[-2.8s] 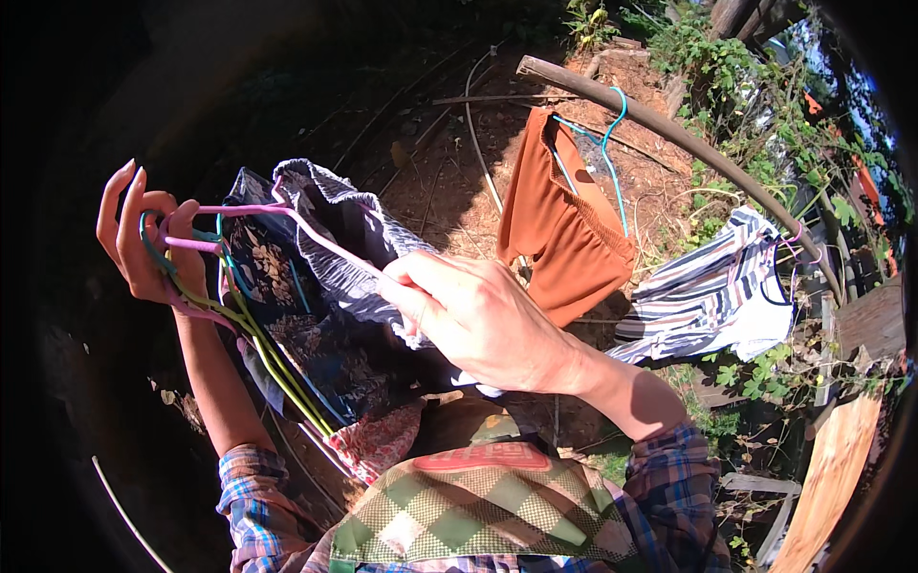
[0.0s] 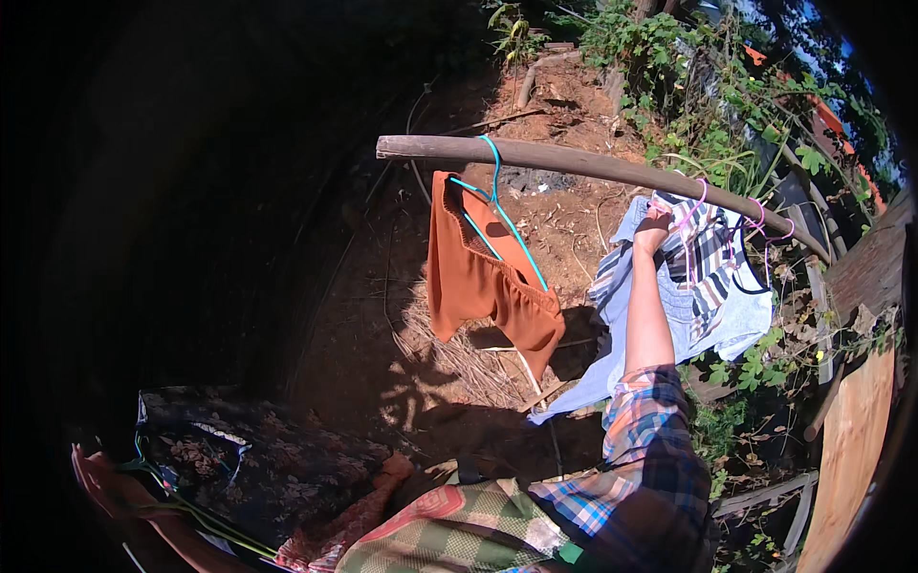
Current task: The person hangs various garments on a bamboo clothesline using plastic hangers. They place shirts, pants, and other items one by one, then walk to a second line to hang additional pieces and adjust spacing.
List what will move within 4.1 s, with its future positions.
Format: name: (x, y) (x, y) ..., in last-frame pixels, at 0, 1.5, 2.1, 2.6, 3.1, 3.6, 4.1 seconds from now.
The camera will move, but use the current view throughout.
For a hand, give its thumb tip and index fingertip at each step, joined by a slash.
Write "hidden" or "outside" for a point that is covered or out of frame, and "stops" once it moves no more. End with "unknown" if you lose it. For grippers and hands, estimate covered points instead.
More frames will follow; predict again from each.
lavender shorts on pink hanger: (620, 308) (666, 313) stops
blue floral garment on teal hanger: hidden (503, 443) (691, 486) (672, 471) (602, 329) (569, 309) (569, 309)
bright pink patterned cloth on green hanger: hidden (289, 418) (289, 404) (285, 413) (280, 423) (271, 433) (250, 443)
light pink floral dress on green hanger: hidden (326, 516) (337, 498) (343, 496) (350, 494) (321, 525) (293, 548)
right hand: (653, 206)/(656, 203) (670, 500)/(679, 478) (827, 498)/(844, 496) (768, 465)/(777, 456) (681, 275)/(684, 264) (665, 216)/(669, 203) (250, 520)/(247, 505)

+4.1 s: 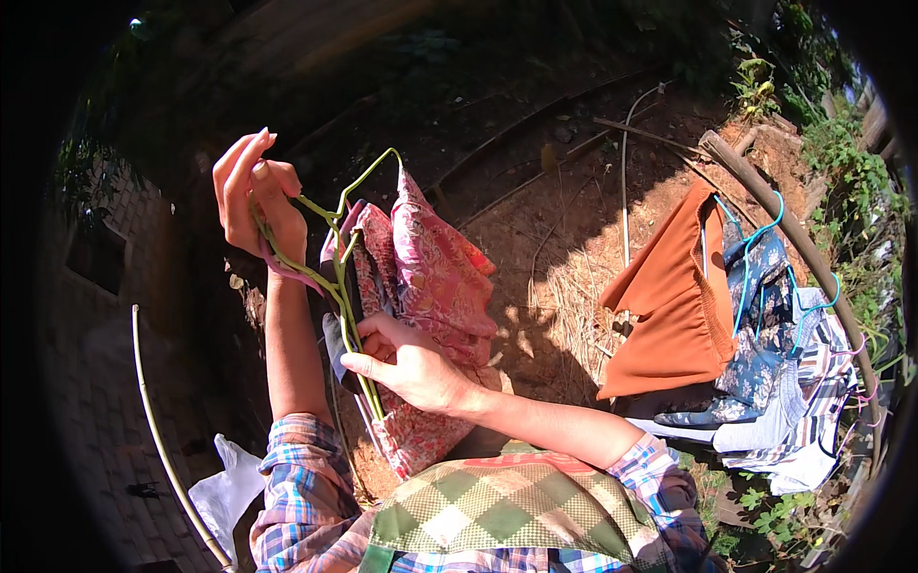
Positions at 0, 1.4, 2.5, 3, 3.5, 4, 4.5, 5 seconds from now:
bright pink patterned cloth on green hanger: (438, 279) (499, 240) (577, 517) (604, 561) (664, 549) (649, 560) stops
light pink floral dress on green hanger: (409, 415) (339, 332) hidden hidden hidden (592, 441) (646, 523) outside
red and navy plaid garment on pink hanger: (339, 344) (317, 314) hidden hidden hidden (458, 341) (491, 390) (518, 432)
left hand: (259, 161)/(262, 132) (253, 183)/(276, 136) unknown
right hand: (350, 354)/(354, 337) (561, 261)/(561, 275) outside outside outside (667, 522)/(668, 516) (515, 361)/(521, 334) outside

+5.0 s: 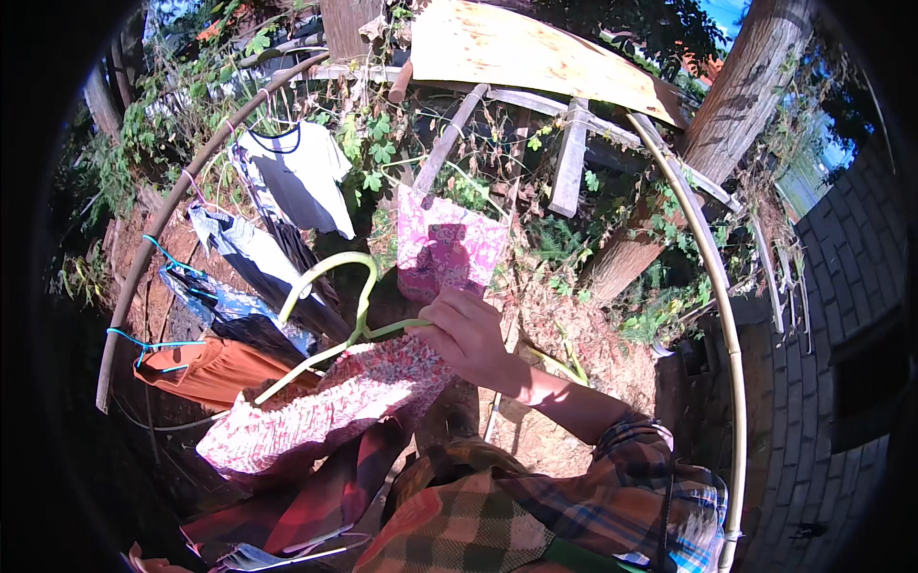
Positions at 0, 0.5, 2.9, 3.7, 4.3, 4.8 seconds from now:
light pink floral dress on green hanger: (330, 405) (503, 329) (614, 259) (610, 282) stops
red and navy plaid garment on pink hanger: (304, 518) (306, 487) hidden (363, 411) (540, 419) (632, 430)
teal patterned cloth on wire hanger: hidden hidden hidden hidden (440, 401) (550, 392)
right hand: (415, 334)/(424, 323) (585, 287)/(592, 286) (675, 249)/(685, 245) (362, 437)/(375, 427) (591, 499)/(608, 458) (690, 404)/(686, 407)

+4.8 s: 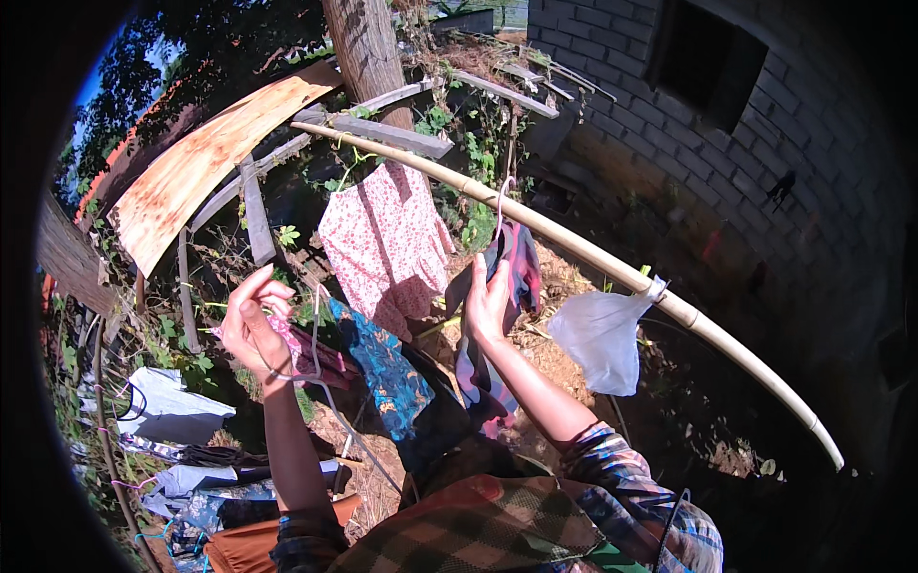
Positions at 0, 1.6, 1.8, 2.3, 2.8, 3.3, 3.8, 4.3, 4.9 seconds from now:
red and navy plaid garment on pink hanger: (499, 315) (505, 292) (497, 289) (448, 273) (438, 266) (472, 302) stops
teal patterned cloth on wire hanger: (384, 370) (488, 413) (521, 414) (572, 369) (544, 342) (551, 357) stops
left hand: (241, 299)/(262, 265) (486, 272)/(486, 254) (474, 254)/(477, 245) (446, 241)/(441, 227) (413, 294)/(394, 270) (431, 433)/(426, 423) (516, 490)/(516, 482) (564, 488)/(562, 485) (612, 540)/(607, 540)
right hand: (480, 258)/(492, 260) (500, 440)/(501, 438) (529, 448)/(534, 455) (586, 324)/(580, 332) (576, 341)/(569, 348) (589, 456)/(596, 451) outside outside outside

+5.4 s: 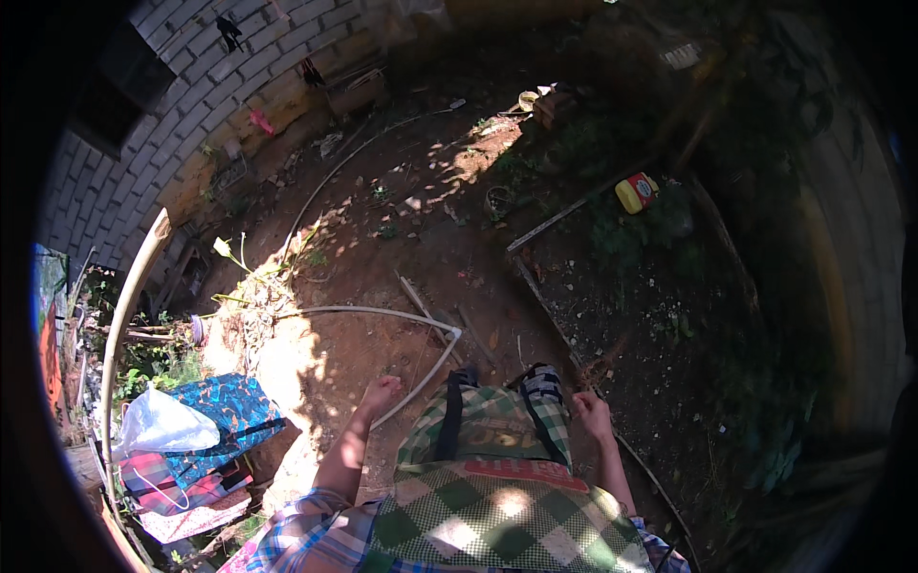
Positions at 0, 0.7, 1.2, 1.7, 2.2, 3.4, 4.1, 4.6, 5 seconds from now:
left hand: (395, 377)/(399, 382) (436, 342)/(439, 345) (397, 296)/(401, 297) (378, 196)/(379, 196) (346, 178)/(348, 180) (293, 152)/(294, 155) (283, 118)/(286, 120) (266, 105)/(268, 107) (256, 98)/(259, 99)
right hand: (576, 399)/(574, 398) (580, 319)/(580, 319) (509, 212)/(511, 214) (476, 160)/(478, 162) (422, 130)/(426, 133) (327, 37)/(328, 39) outside outside outside

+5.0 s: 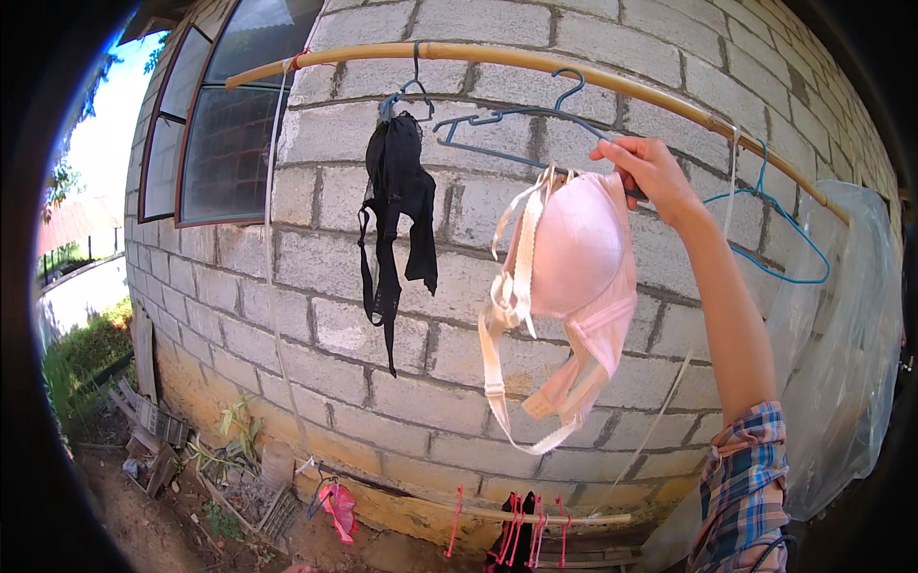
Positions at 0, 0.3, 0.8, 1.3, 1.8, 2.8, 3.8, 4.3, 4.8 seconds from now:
peach bra on blue hanger: (571, 265) (415, 442) (271, 491) (231, 532) (234, 536) (276, 557) (246, 562) (243, 565) (289, 555)
black bra on blue hanger: (397, 201) (397, 201) (391, 240) (451, 187) (451, 186) (393, 509) outside outside outside
pink underwear on blue hanger: (340, 510) (340, 510) (340, 510) (340, 510) (340, 510) (340, 510) (337, 513) (330, 506) outside
left hand: (308, 568)/outside (278, 403)/(270, 376) (236, 389)/(244, 414) (214, 442)/(229, 469) (207, 483)/(221, 503) (243, 525)/(251, 512) outside outside outside/(317, 568)
right hand: (603, 145)/(595, 161) (399, 362)/(416, 360) (308, 130)/(333, 109) (417, 73)/(449, 84) (438, 93)/(450, 94) (367, 500)/(365, 487) (310, 510)/(321, 511) (356, 560)/(350, 556) outside

